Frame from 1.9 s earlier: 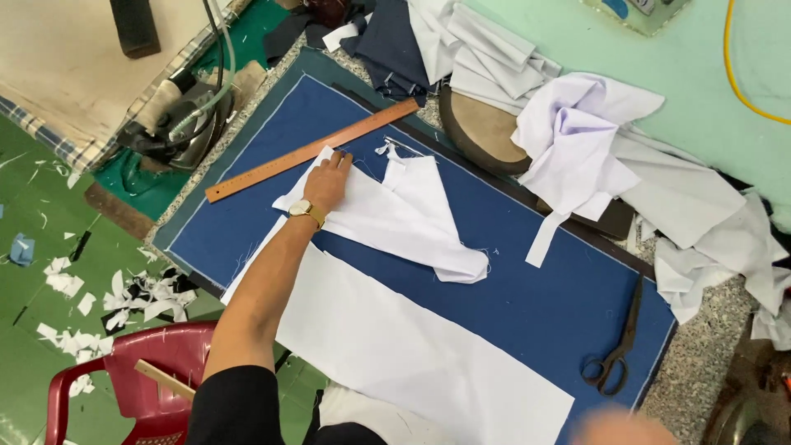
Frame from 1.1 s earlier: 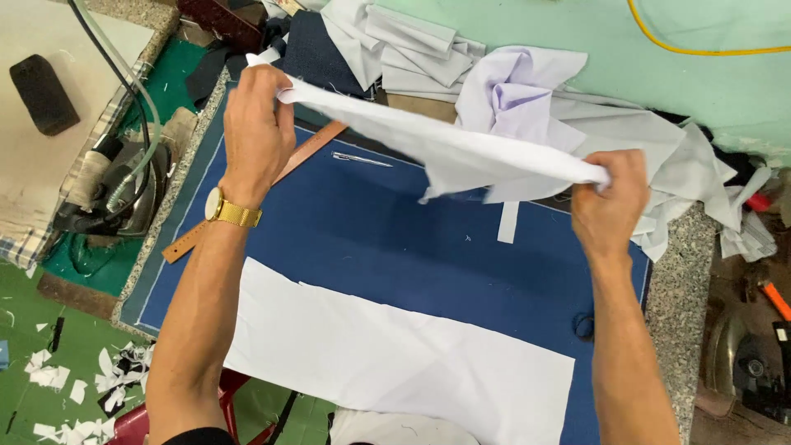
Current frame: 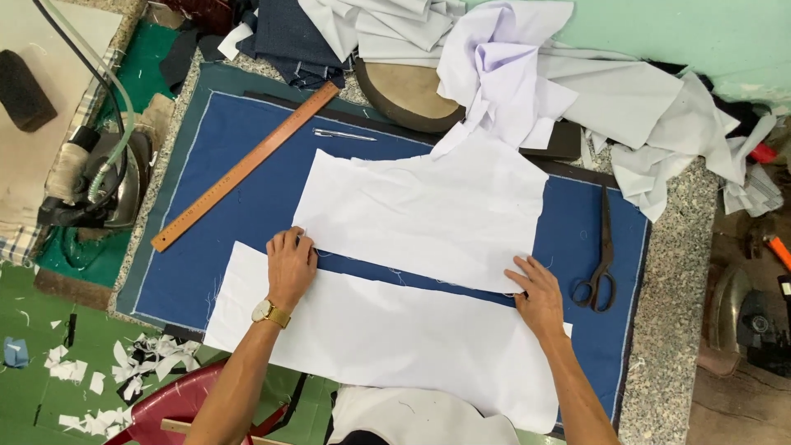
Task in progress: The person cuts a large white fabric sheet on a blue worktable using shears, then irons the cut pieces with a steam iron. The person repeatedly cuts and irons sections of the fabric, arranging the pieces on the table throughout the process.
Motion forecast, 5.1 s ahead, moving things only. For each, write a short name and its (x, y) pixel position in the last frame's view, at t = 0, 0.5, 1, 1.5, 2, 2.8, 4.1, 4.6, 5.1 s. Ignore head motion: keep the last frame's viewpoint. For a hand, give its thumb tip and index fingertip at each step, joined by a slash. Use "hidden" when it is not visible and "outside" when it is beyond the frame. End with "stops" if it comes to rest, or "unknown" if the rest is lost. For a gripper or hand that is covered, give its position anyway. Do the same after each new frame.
white fabric piece with frayed edges: (423, 216) (418, 215) (396, 206) (291, 226) (384, 264) (413, 247) (404, 228) stops
steam iron with black handle: (751, 319) (751, 319) (751, 319) (751, 319) (751, 319) (751, 319) (755, 316) (762, 336) (511, 293)
left hand: (309, 249)/(310, 246) (308, 235)/(291, 231) (237, 205)/(238, 208) (146, 398)/(134, 408) (395, 431)/(393, 440) (435, 266)/(425, 234) (604, 235)/(602, 206) (333, 299)/(308, 284) (346, 278)/(332, 251)
right hand: (520, 291)/(507, 272) (519, 294)/(514, 275) (546, 216)/(537, 208) (462, 115)/(442, 106) (482, 201)/(466, 202) (562, 351)/(575, 334) (762, 290)/(778, 285) (758, 318)/(784, 292) (473, 280)/(495, 265)

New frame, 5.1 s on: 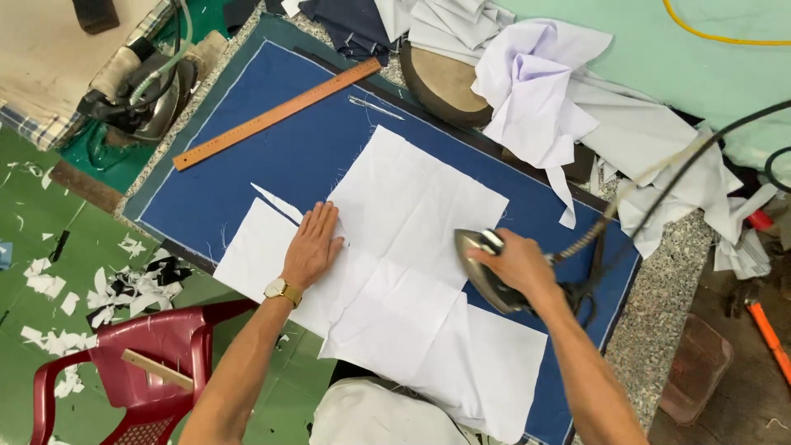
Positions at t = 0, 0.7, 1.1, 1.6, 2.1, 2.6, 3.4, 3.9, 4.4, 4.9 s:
steam iron with black handle: (497, 272) (483, 179) (363, 184) (398, 136) (366, 207) (503, 221) (589, 373) (754, 420) (733, 375) (714, 364)
left hand: (343, 239)/(337, 211) (336, 242)/(329, 214) (332, 242)/(326, 220) (326, 238)/(322, 221) (320, 241)/(320, 224) (320, 241)/(321, 225) (322, 244)/(321, 229) (362, 279)/(345, 255) (394, 316)/(383, 289) (446, 314)/(437, 296)
right hand: (464, 257)/(488, 252) (470, 159)/(494, 161) (338, 202)/(361, 199) (381, 120)/(400, 119) (332, 206)/(345, 211) (487, 195)/(498, 202) (556, 338)/(569, 358) (748, 369)/(748, 418) (753, 345)/(769, 349) (576, 311)/(584, 292)

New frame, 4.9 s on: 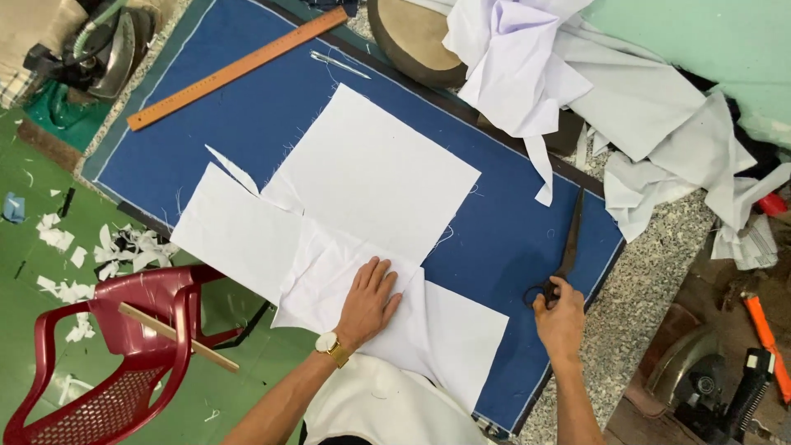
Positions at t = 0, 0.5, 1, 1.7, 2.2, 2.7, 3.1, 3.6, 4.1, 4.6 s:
large black tailor's shears: (564, 266) (594, 290) (508, 320) (466, 293) (461, 289) (454, 279) (435, 268) (409, 253) (370, 238) (343, 224)
left hand: (401, 295)/(395, 276) (345, 246)/(333, 222) (316, 247)/(301, 224) (397, 317)/(397, 298) (397, 316)/(398, 298) (395, 315)/(396, 299) (395, 314)/(396, 299) (393, 313)/(394, 298) stops
right hand: (544, 299)/(555, 280) (584, 325)/(594, 299) (530, 342)/(508, 329) (483, 322)/(483, 303) (482, 315)/(480, 299) (469, 308)/(471, 292) (450, 296)/(453, 285) (417, 279)/(424, 272) (374, 262)/(391, 270) (344, 244)/(363, 257)

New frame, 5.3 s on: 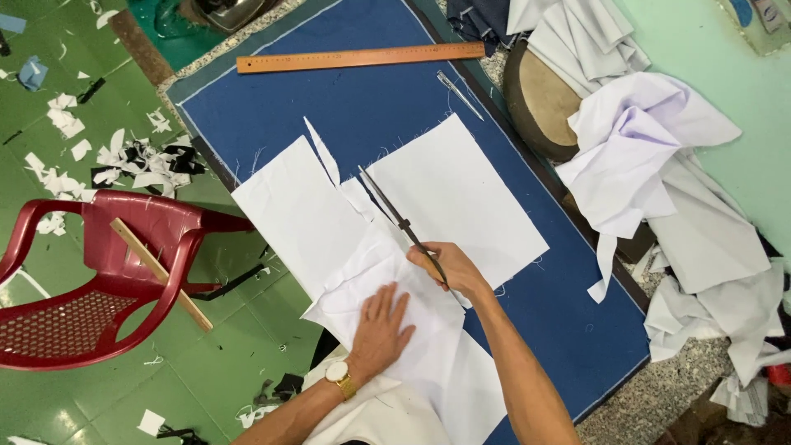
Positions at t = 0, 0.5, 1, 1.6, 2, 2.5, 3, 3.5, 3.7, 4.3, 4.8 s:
large black tailor's shears: (404, 225) (552, 326) (553, 350) (548, 353) (544, 348) (561, 347) (582, 334) (575, 342) (573, 342) (581, 345) (549, 345)
crumpled pale lavender fabric: (637, 146) (637, 146) (637, 146) (623, 156) (607, 86) (404, 5) (395, 126) (387, 91) (307, 45) (287, 89) (287, 89)
wrinkled white fabric offcut: (377, 290) (392, 292) (576, 100) (566, 117) hidden hidden hidden hidden hidden hidden hidden
left hand: (415, 326)/(406, 293) (374, 293)/(382, 293) (517, 85)/(517, 83) (603, 127)/(597, 113) (554, 78)/(571, 52) (363, 19)/(382, 17) (435, 110)/(403, 100) (374, 64)/(361, 41) (271, 0)/outside (383, 200)/(385, 175) (363, 182)/(364, 166)
right hand: (406, 253)/(405, 262) (539, 350)/(531, 336) (537, 369)/(531, 356) (532, 370)/(528, 356) (527, 366)/(525, 357) (547, 365)/(536, 354) (556, 353)/(583, 349) (549, 368)/(574, 357) (549, 371)/(575, 355) (559, 362)/(578, 359) (549, 382)/(545, 362)

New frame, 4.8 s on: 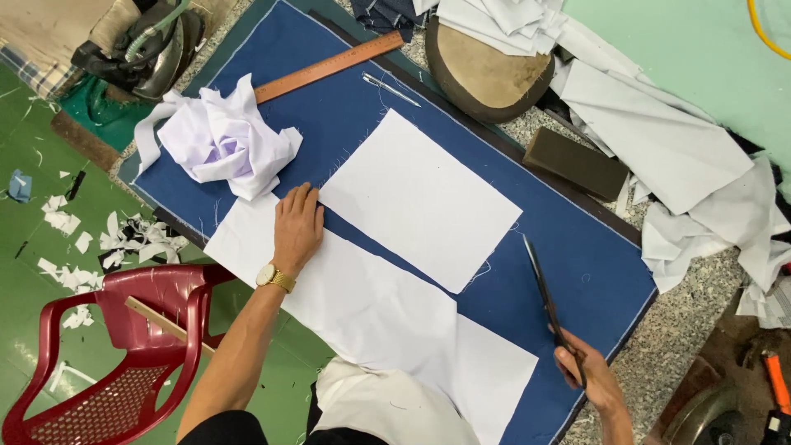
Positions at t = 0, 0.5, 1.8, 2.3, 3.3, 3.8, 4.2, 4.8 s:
large black tailor's shears: (550, 309) (496, 323) (449, 291) (440, 281) (420, 266) (401, 248) (385, 238) (455, 232)
thin white fabric strip: hidden hidden hidden hidden (398, 264) (388, 254) (373, 242) (329, 271)
left hand: (320, 207)/(317, 191) (325, 225)/(322, 215) (325, 198)/(322, 208) (383, 246)/(387, 254) (384, 251)/(388, 252) (383, 253)/(387, 254) (381, 255)/(385, 256) (312, 320)/(310, 325)
right hand: (557, 346)/(552, 326) (520, 357)/(507, 335) (467, 321)/(465, 306) (457, 307)/(452, 296) (435, 290)/(433, 291) (412, 270)/(415, 277) (391, 258)/(398, 264) (457, 271)/(462, 251)

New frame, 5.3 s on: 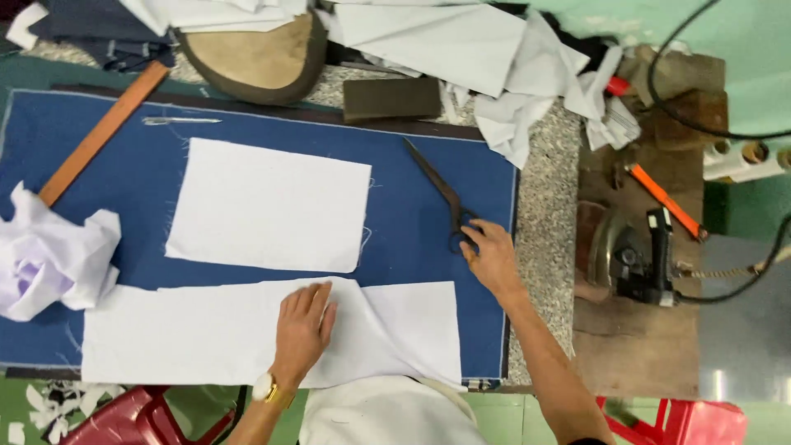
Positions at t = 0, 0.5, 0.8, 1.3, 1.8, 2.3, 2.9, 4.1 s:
steam iron with black handle: (628, 256) (628, 256) (630, 262) (600, 291) (307, 253) (206, 207) (233, 234) (461, 293)
left hand: (333, 304)/(329, 284) (358, 284)/(345, 260) (321, 311)/(306, 289) (180, 352)/(156, 340) (189, 323)/(174, 312) stops
right hand: (463, 242)/(463, 227) (635, 289)/(670, 251) (637, 243)/(667, 214) (606, 265)/(623, 270) (236, 263)/(276, 251) (119, 206)/(161, 196) (142, 240)/(184, 236) (439, 270)/(463, 290)

